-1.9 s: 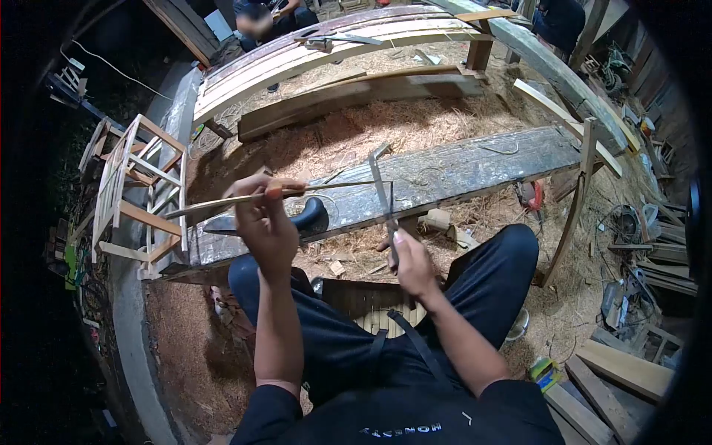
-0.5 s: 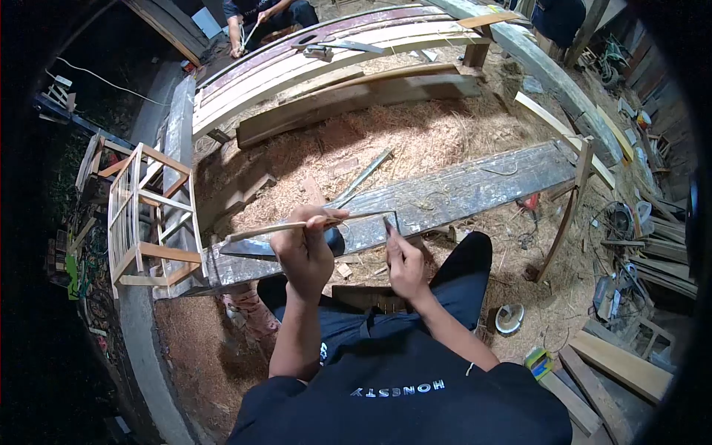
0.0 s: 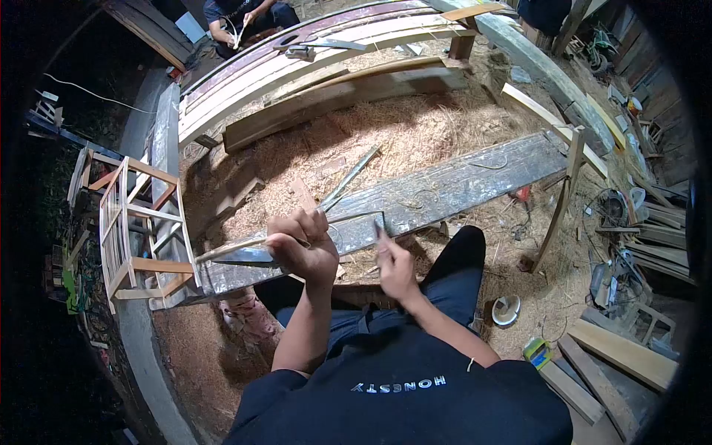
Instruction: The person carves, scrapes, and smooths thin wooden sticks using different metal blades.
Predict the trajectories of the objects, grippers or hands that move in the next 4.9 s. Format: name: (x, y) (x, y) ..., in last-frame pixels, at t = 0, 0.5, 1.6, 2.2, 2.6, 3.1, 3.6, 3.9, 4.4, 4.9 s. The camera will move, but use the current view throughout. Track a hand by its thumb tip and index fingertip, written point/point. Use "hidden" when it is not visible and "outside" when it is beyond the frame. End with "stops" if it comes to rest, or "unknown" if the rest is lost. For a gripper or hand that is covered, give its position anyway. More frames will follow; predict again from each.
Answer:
thin wooden stick: (294, 231) (291, 242) (298, 259) (299, 252) (298, 250) (314, 250) (318, 252) (316, 251) (306, 244) (311, 252)
flat metal cleaver: (378, 231) (357, 225) (375, 222) (370, 224) (369, 225) (358, 222) (388, 226) (386, 223) (378, 217) (364, 216)
left hand: (266, 240)/(298, 234) (248, 254)/(287, 246) (227, 295)/(286, 271) (222, 281)/(273, 260) (228, 284)/(285, 275) (251, 292)/(300, 280) (253, 295)/(303, 286) (250, 293)/(304, 285) (240, 284)/(297, 265) (255, 291)/(299, 261)
right hand: (380, 244)/(378, 231) (364, 255)/(365, 228) (383, 246)/(383, 227) (374, 248)/(377, 225) (374, 250)/(376, 221) (377, 253)/(371, 231) (390, 243)/(390, 228) (388, 244)/(387, 228) (380, 241)/(379, 223) (371, 240)/(370, 220)

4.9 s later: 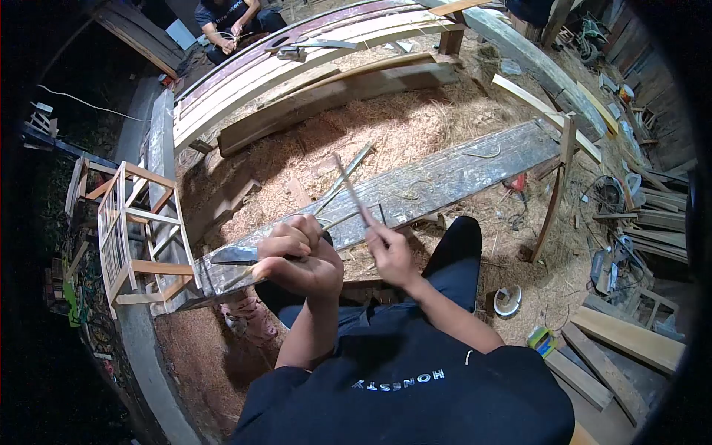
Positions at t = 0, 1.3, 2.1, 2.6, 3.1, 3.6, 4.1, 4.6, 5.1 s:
thin wooden stick: (309, 237) (299, 234) (294, 239) (292, 246) (301, 244) (298, 236) (306, 242) (331, 237) (332, 201)
flat metal cleaver: (360, 207) (377, 214) (380, 233) (376, 219) (353, 216) (382, 221) (361, 211) (385, 220) (364, 208)
left hand: (255, 277)/(298, 247) (240, 247)/(296, 237) (223, 254)/(277, 245) (236, 271)/(292, 255) (240, 269)/(300, 262) (231, 264)/(291, 260) (241, 275)/(298, 270) (254, 287)/(310, 277) (249, 220)/(294, 249)
right hand: (369, 230)/(367, 212) (378, 246)/(381, 228) (372, 246)/(372, 227) (375, 245)/(382, 226) (367, 253)/(362, 228) (385, 237)/(386, 220) (372, 243)/(369, 219) (385, 241)/(385, 230) (379, 238)/(373, 220)

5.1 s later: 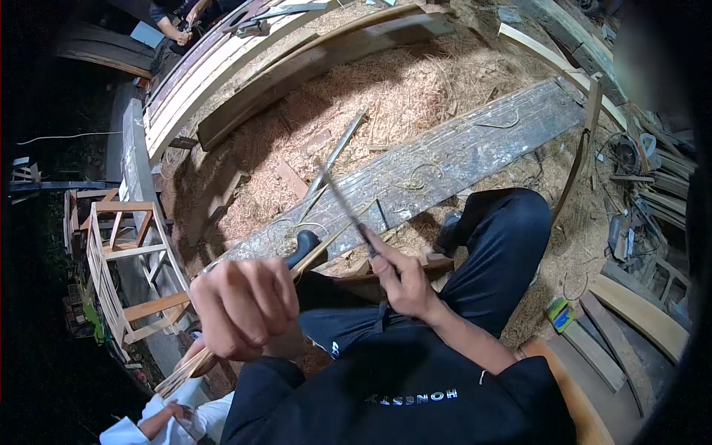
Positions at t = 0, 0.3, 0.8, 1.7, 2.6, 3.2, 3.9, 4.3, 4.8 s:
thin wooden stick: (291, 274) (289, 257) (290, 251) (283, 265) (294, 277) (292, 274) (287, 292) (268, 271) (270, 285)
flat metal cleaver: (355, 219) (368, 215) (356, 213) (369, 215) (374, 212) (363, 212) (368, 212) (335, 225) (377, 215)
left hand: (179, 362)/(256, 345) (174, 342)/(245, 334) (172, 330)/(239, 327) (186, 371)/(255, 341) (200, 387)/(269, 354) (200, 383)/(270, 355) (198, 389)/(270, 357) (171, 343)/(229, 304) (178, 352)/(242, 320)
right hand: (377, 258)/(368, 231) (381, 246)/(378, 215) (374, 247)/(370, 221) (378, 245)/(375, 220) (384, 244)/(378, 224) (382, 246)/(375, 224) (386, 241)/(382, 214) (357, 271)/(349, 236) (384, 242)/(379, 219)

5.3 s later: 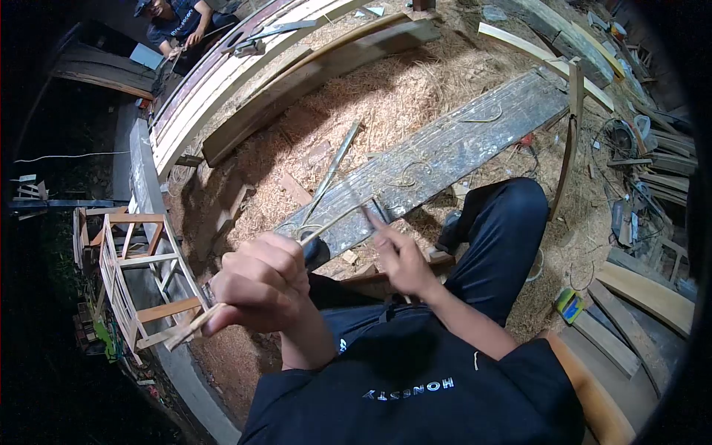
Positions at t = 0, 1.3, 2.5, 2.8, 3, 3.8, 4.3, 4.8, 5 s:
thin wooden stick: (284, 256) (251, 238) (317, 239) (353, 241) (366, 245) (386, 253) (378, 269) (376, 277) (377, 276)
flat metal cleaver: (375, 225) (384, 207) (441, 148) (456, 153) (455, 152) (394, 195) (373, 258) (378, 241) (371, 263)
left hand: (197, 331)/(272, 298) (157, 285)/(212, 274) (239, 289)/(237, 283) (290, 293)/(289, 291) (318, 297)/(319, 297) (376, 282)/(387, 284) (373, 282)/(380, 271) stops
right hand: (375, 237)/(370, 217) (389, 232)/(388, 208) (419, 179)/(417, 176) (433, 185)/(431, 186) (433, 183)/(432, 185) (408, 221)/(410, 181) (405, 275)/(385, 258) (409, 255)/(390, 239) (403, 273)/(383, 260)

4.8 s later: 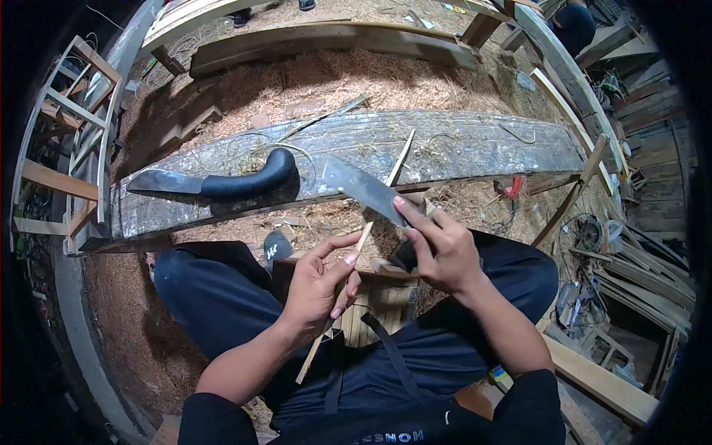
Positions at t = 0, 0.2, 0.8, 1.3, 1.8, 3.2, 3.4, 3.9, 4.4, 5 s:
flat metal cleaver: (380, 199) (361, 224) (370, 212) (352, 227) (347, 225) (338, 214) (365, 190) (367, 186) (384, 173) (344, 220)
right hand: (412, 235)/(401, 201) (398, 255)/(384, 224) (404, 246)/(391, 215) (396, 251)/(378, 219) (384, 257)/(364, 226) (376, 246)/(356, 214) (396, 229)/(383, 194) (394, 225)/(381, 191) (409, 208)/(399, 173) (386, 252)/(366, 224)

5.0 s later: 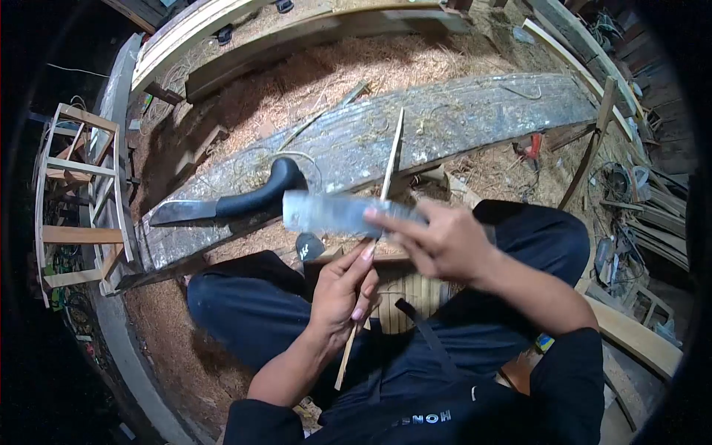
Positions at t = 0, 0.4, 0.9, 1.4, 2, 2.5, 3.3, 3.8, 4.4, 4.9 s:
thin wooden stick: (374, 239) (373, 240) (370, 245) (366, 245) (367, 249) (365, 258) (358, 255) (369, 237) (386, 235) (371, 244)
flat metal cleaver: (353, 216) (377, 165) (384, 161) (381, 158) (370, 180) (373, 176) (415, 148) (404, 168) (376, 203) (368, 200)
left hand: (367, 250)/(377, 236) (363, 253)/(375, 238) (359, 259)/(376, 243) (355, 255)/(374, 242) (355, 261)/(377, 248) (352, 272)/(372, 259) (347, 262)/(364, 242) (363, 244)/(367, 218) (383, 240)/(395, 240) (369, 247)/(383, 248)
right hand: (401, 241)/(374, 216) (412, 197)/(392, 167) (412, 193)/(398, 160) (413, 187)/(396, 156) (412, 209)/(390, 182) (408, 202)/(391, 174) (428, 186)/(422, 155) (426, 200)/(414, 197) (406, 240)/(425, 229) (397, 227)/(422, 215)

